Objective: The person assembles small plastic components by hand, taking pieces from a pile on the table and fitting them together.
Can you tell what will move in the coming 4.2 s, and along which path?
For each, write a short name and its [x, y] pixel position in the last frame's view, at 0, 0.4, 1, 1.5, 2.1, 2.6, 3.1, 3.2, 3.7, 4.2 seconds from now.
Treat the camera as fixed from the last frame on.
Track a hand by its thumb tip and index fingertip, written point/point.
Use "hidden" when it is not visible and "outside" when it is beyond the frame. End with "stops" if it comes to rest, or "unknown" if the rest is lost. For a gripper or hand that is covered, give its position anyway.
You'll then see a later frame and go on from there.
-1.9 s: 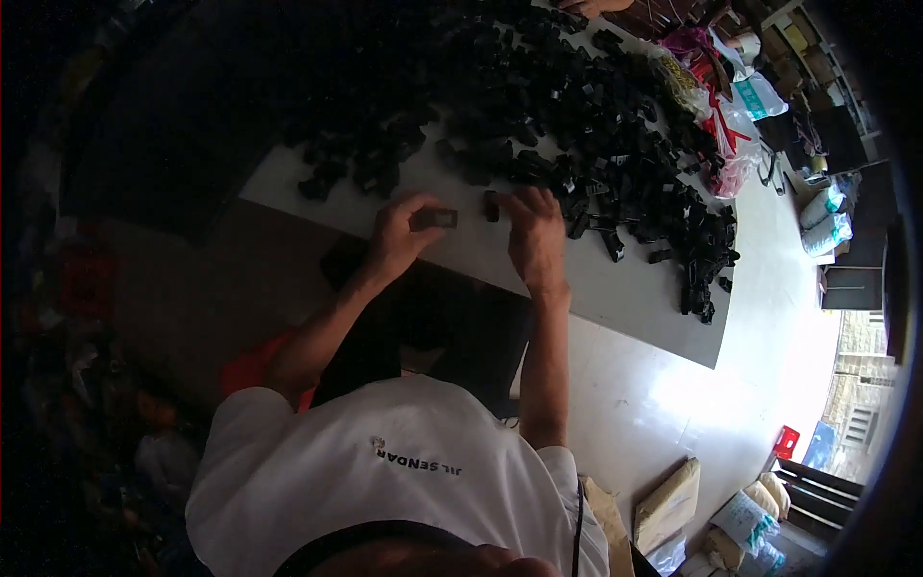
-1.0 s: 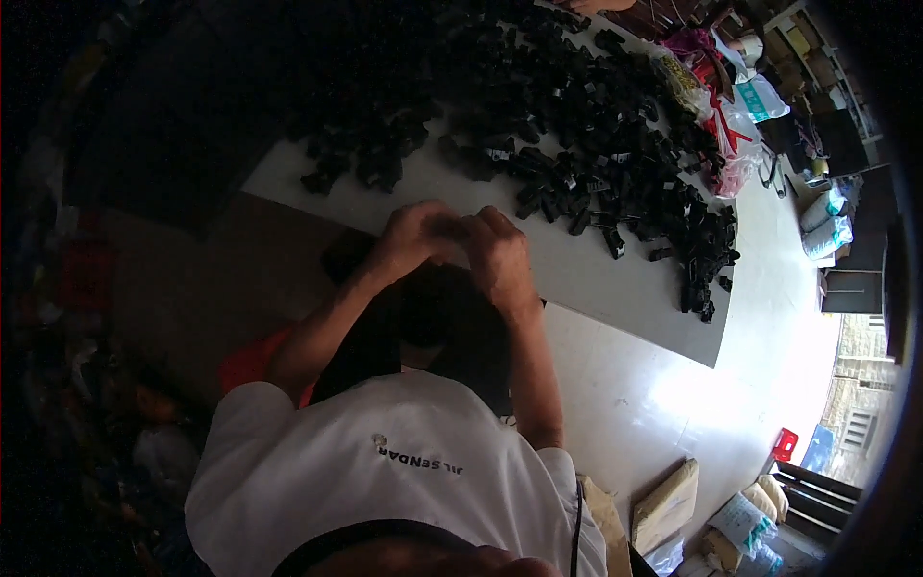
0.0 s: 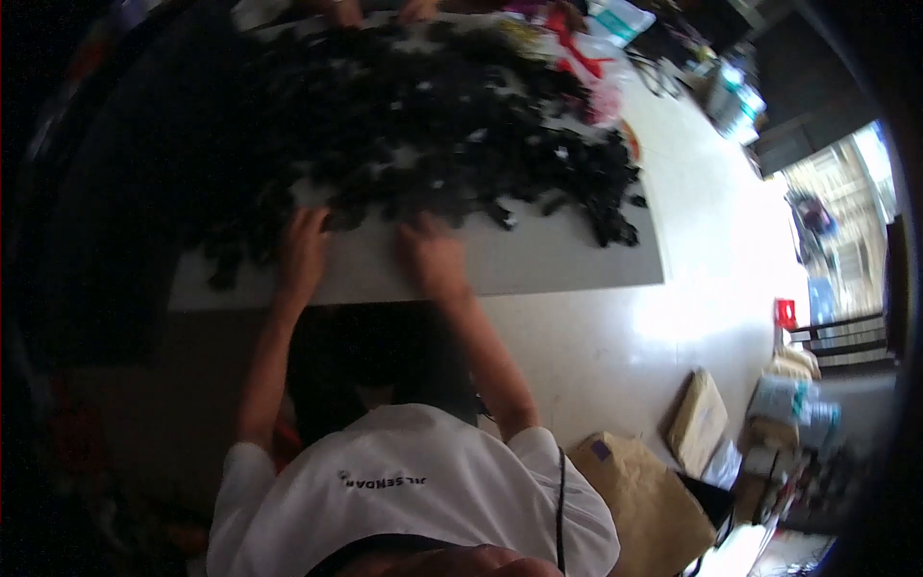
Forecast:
black plastic housing: hidden [352, 263] [376, 282] hidden hidden hidden hidden hidden hidden hidden
black plastic housing: hidden hidden hidden hidden [280, 242] [335, 248] [343, 261] [345, 261] [344, 280] hidden
left hand: [327, 235]/[328, 211] [353, 272]/[354, 251] [370, 284]/[369, 277] [343, 274]/[346, 258] [291, 252]/[279, 239] [332, 255]/[327, 241] [342, 272]/[352, 258] [343, 274]/[350, 257] [344, 287]/[352, 270] [329, 301]/[331, 275]
right hand: [408, 242]/[405, 227] [375, 276]/[380, 256] [379, 293]/[383, 273] [365, 320]/[364, 308] [366, 254]/[368, 246] [361, 259]/[375, 243] [364, 271]/[365, 260] [364, 273]/[363, 263] [353, 289]/[355, 278] [346, 308]/[345, 303]

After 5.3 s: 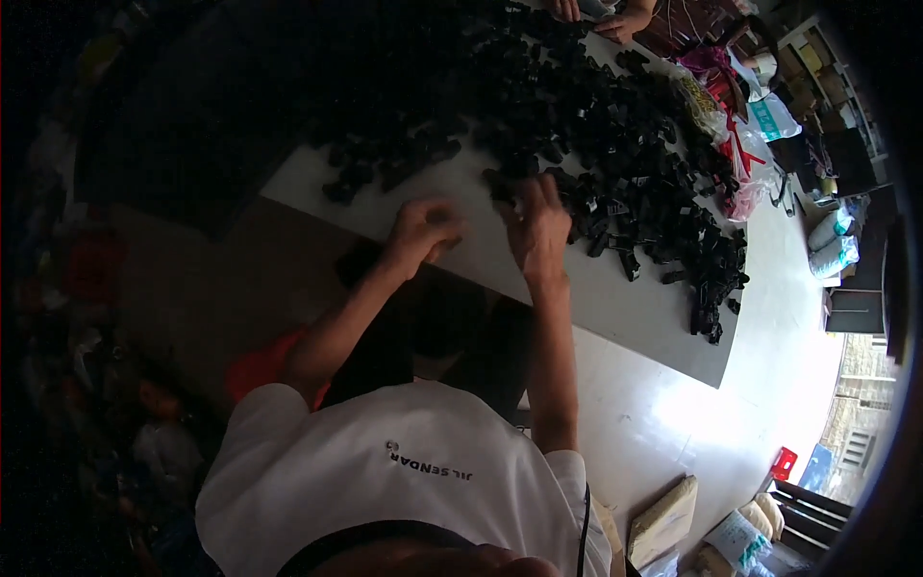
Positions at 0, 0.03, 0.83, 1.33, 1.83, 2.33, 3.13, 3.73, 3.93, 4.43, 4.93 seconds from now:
black plastic housing: [438, 216] [443, 226] [473, 235] hidden hidden hidden hidden hidden hidden hidden hidden
black plastic housing: hidden hidden [393, 176] [393, 176] [424, 197] [460, 221] [479, 241] hidden hidden hidden hidden
black plastic insert: hidden hidden [493, 181] [493, 181] [484, 191] [495, 230] hidden hidden hidden hidden hidden
black plastic insert: hidden hidden hidden hidden hidden hidden hidden [499, 172] [501, 173] [488, 201] [501, 210]
left hand: [459, 228]/[456, 226] [459, 226]/[458, 227] [466, 224]/[476, 229] [427, 235]/[427, 214] [416, 197]/[421, 180] [467, 230]/[479, 212] [472, 237]/[483, 221] [350, 205]/[339, 177] [369, 201]/[359, 172] [387, 191]/[380, 164] [389, 186]/[384, 157]
right hand: [524, 200]/[527, 189] [511, 208]/[515, 197] [471, 247]/[475, 235] [461, 287]/[469, 283] [494, 206]/[488, 184] [486, 238]/[484, 218] [478, 249]/[483, 237] [473, 292]/[474, 280] [508, 203]/[506, 183] [495, 211]/[497, 195] [487, 227]/[493, 215]

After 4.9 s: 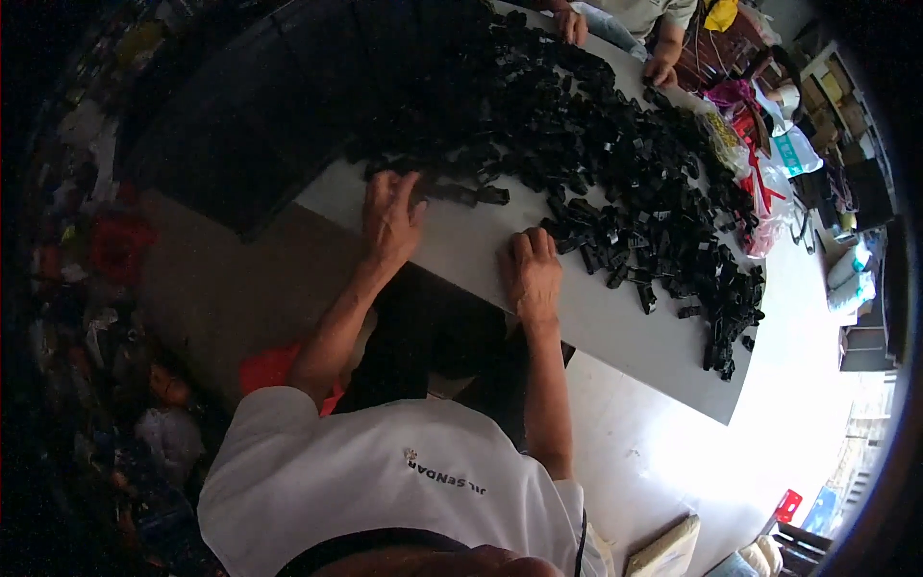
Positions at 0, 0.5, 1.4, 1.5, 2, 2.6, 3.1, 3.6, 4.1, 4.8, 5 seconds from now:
black plastic housing: [492, 195] [500, 197] [486, 252] [486, 254] [477, 251] [489, 268] [492, 284] [495, 299] hidden hidden hidden
black plastic insert: [527, 239] [539, 249] [530, 269] [539, 269] [513, 261] hidden hidden hidden hidden hidden hidden
black plastic housing: [457, 192] [457, 192] [457, 192] [457, 192] [457, 192] [457, 192] [457, 192] [457, 192] [476, 211] [507, 268] [508, 271]
left hand: [421, 206]/[419, 178] [498, 210]/[504, 193] [483, 261]/[498, 244] [484, 262]/[498, 246] [481, 261]/[486, 247] [491, 275]/[502, 261] [488, 266]/[498, 268] [486, 293]/[495, 284] [466, 214]/[479, 195] [514, 287]/[517, 271] [515, 288]/[517, 270]
right hand: [512, 254]/[519, 242] [523, 270]/[521, 251] [533, 279]/[533, 267] [539, 279]/[543, 267] [533, 270]/[515, 250] [501, 285]/[501, 269] [499, 288]/[499, 270] [492, 319]/[498, 308] [580, 254]/[576, 234] [522, 286]/[532, 267] [522, 290]/[533, 274]

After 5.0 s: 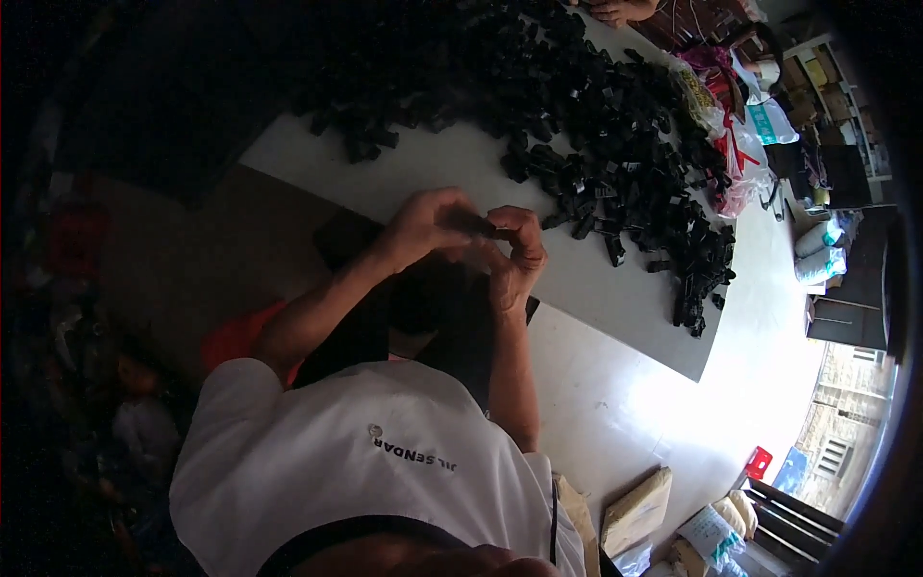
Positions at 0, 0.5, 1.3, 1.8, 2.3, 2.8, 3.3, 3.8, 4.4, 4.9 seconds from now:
black plastic housing: hidden [377, 148] [387, 142] [387, 140] [394, 128] [445, 172] [460, 205] [464, 234] hidden hidden
black plastic insert: hidden hidden [515, 169] [521, 153] [498, 194] [494, 199] hidden hidden hidden hidden
black plastic housing: hidden hidden hidden hidden hidden hidden hidden hidden [373, 147] [397, 156]
left hand: [472, 239]/[474, 220] [462, 235]/[465, 232] [373, 157]/[377, 130] [366, 156]/[376, 134] [390, 151]/[401, 132] [446, 179]/[456, 164] [454, 210]/[467, 193] [458, 232]/[467, 223] [375, 163]/[375, 132] [400, 182]/[409, 153]
right hand: [480, 241]/[492, 224] [468, 249]/[468, 244] [456, 262]/[460, 251] [508, 184]/[509, 167] [498, 208]/[500, 192] [513, 209]/[501, 180] [473, 222]/[474, 201] [461, 243]/[460, 230] [432, 296]/[442, 287] [426, 193]/[420, 169]

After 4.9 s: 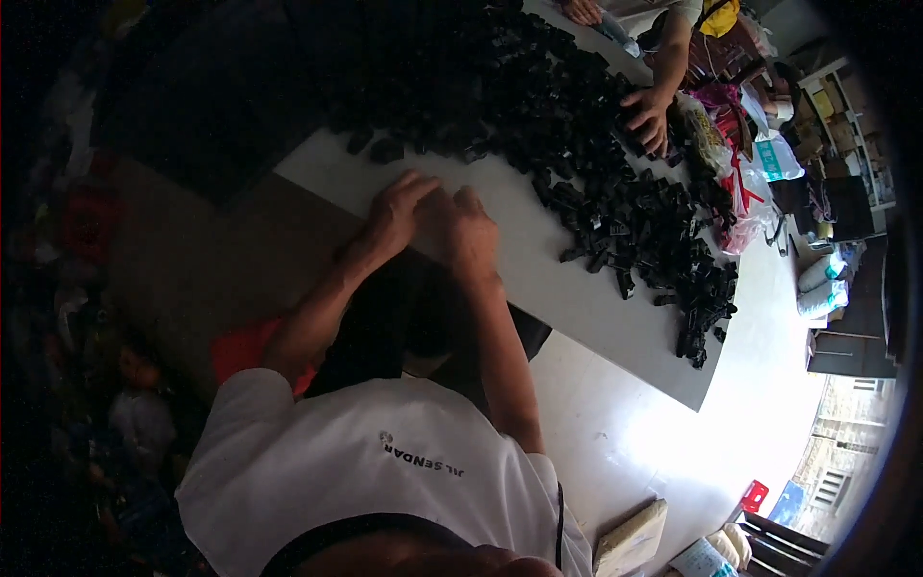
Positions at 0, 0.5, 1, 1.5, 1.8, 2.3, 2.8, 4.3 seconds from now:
black plastic housing: [424, 184] [447, 195] [440, 194] [441, 173] [456, 217] [483, 240] [459, 244] hidden
left hand: [425, 209]/[435, 182] [438, 206]/[450, 180] [440, 201]/[450, 187] [432, 187]/[445, 180] [449, 215]/[463, 197] [479, 254]/[494, 233] [475, 241]/[476, 242] [468, 232]/[490, 248]
right hand: [450, 221]/[445, 197] [459, 217]/[458, 208] [463, 216]/[464, 208] [480, 219]/[483, 217] [473, 228]/[478, 223] [549, 266]/[554, 246] [550, 263]/[554, 246] [490, 266]/[492, 252]

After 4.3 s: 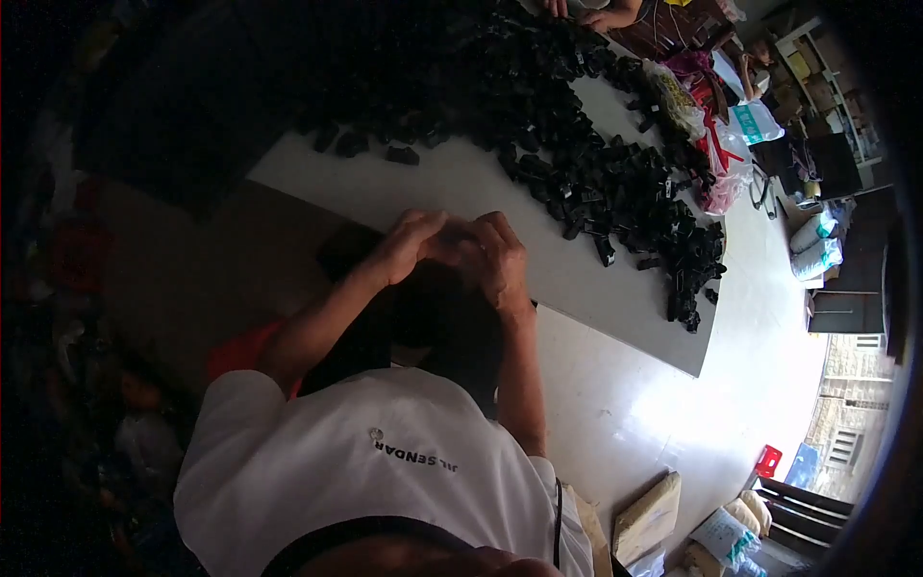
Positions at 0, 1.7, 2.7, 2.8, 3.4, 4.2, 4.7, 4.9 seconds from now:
black plastic housing: hidden hidden [444, 202] [443, 202] [466, 229] hidden hidden hidden
left hand: [440, 211]/[464, 225] [444, 163]/[457, 142] [444, 205]/[452, 194] [444, 207]/[452, 195] [457, 232]/[466, 220] [432, 217]/[437, 203] [435, 151]/[438, 131] [433, 158]/[437, 143]
right hand: [466, 243]/[466, 229] [518, 193]/[525, 176] [539, 216]/[534, 201] [539, 218]/[533, 204] [469, 241]/[465, 224] [442, 291]/[448, 282] [497, 212]/[496, 185] [494, 213]/[497, 195]

